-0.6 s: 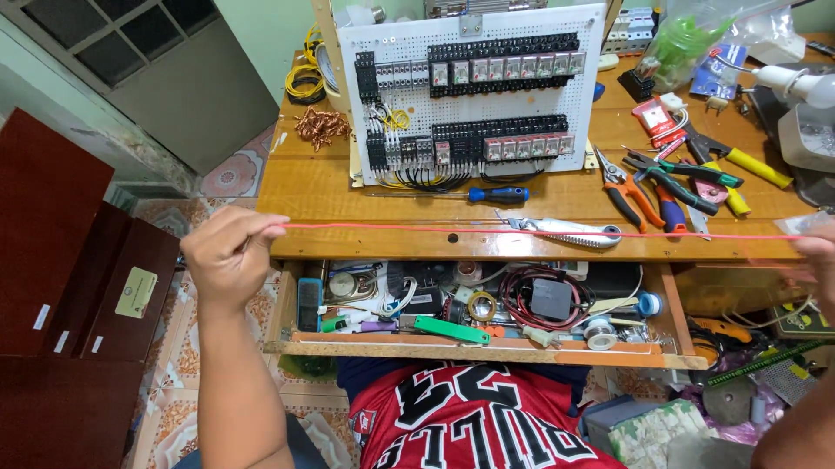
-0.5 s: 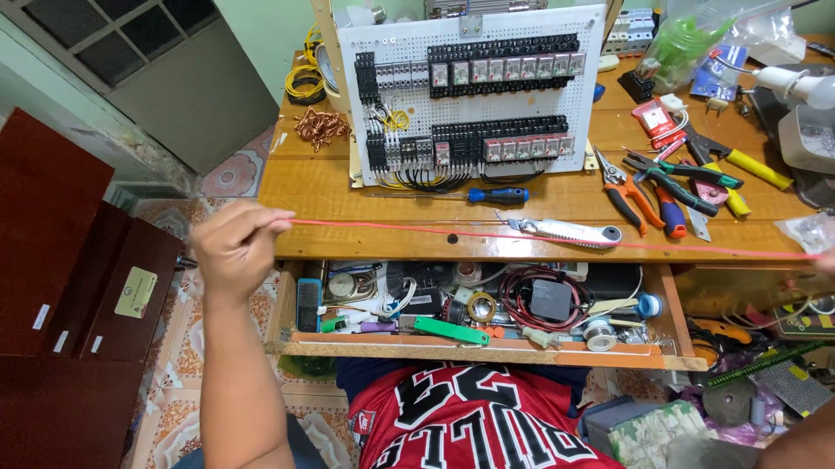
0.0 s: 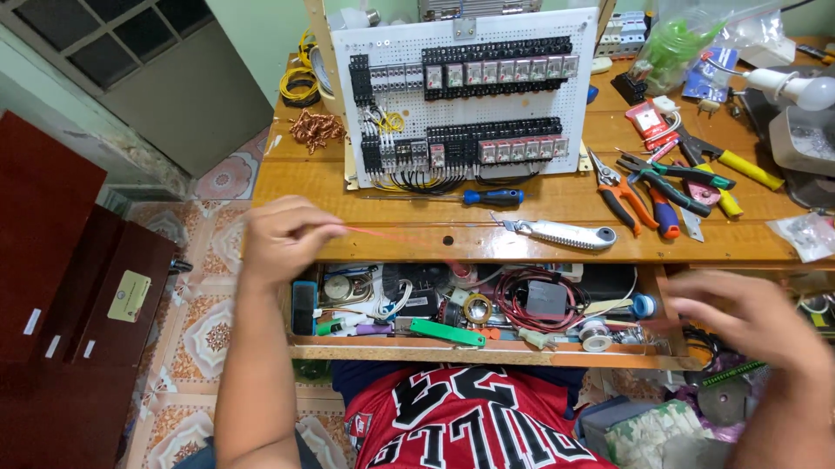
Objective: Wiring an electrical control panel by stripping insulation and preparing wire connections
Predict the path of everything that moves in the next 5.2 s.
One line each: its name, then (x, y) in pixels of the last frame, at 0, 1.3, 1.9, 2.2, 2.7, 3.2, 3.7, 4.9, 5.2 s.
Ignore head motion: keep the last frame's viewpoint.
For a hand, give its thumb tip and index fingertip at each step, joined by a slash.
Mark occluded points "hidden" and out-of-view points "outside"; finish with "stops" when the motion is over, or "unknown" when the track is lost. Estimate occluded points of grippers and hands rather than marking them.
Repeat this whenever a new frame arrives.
long red wire: (457, 266) (501, 285) (480, 225) (477, 225) (477, 223) (475, 216) (479, 211) (510, 245) (507, 244)
silver utility knife: (564, 234) (564, 234) (564, 234) (564, 234) (564, 234) (564, 234) (564, 234) (532, 224) (513, 205)
left hand: (349, 228)/(345, 233) (456, 218)/(453, 215) (455, 220)/(446, 216) (453, 215)/(446, 217) (445, 216)/(445, 213) (440, 201)/(436, 193) (456, 217)/(464, 200) (427, 189)/(432, 189) (426, 196)/(439, 196)
right hand: (677, 307)/(666, 291) (490, 232)/(490, 232) (491, 230)/(491, 226) (489, 231)/(490, 228) (494, 226)/(494, 224) (491, 223)/(492, 218) (500, 216)/(494, 222) (531, 235)/(536, 216) (519, 211)/(506, 191)

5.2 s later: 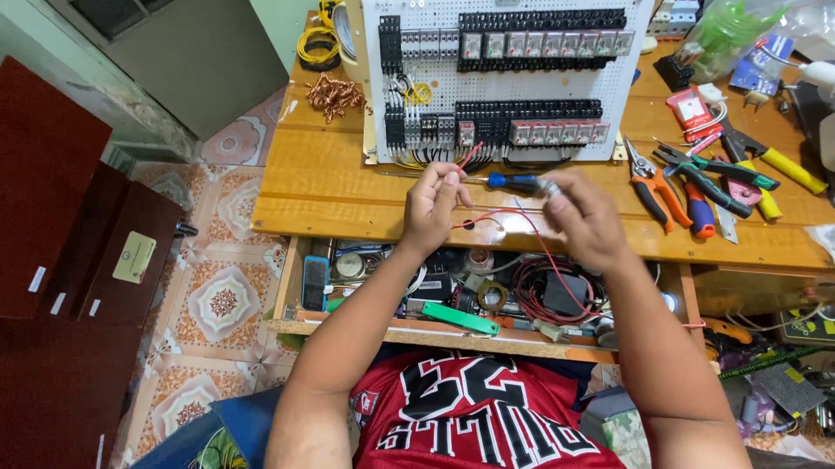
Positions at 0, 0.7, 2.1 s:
long red wire: (535, 232) (539, 285) (539, 295)
silver utility knife: (553, 193) (515, 213) (515, 214)
left hand: (453, 176)/(466, 176) (497, 203)/(502, 203) (494, 202)/(499, 200)
right hand: (550, 199)/(539, 176) (514, 213)/(498, 191) (506, 218)/(499, 191)

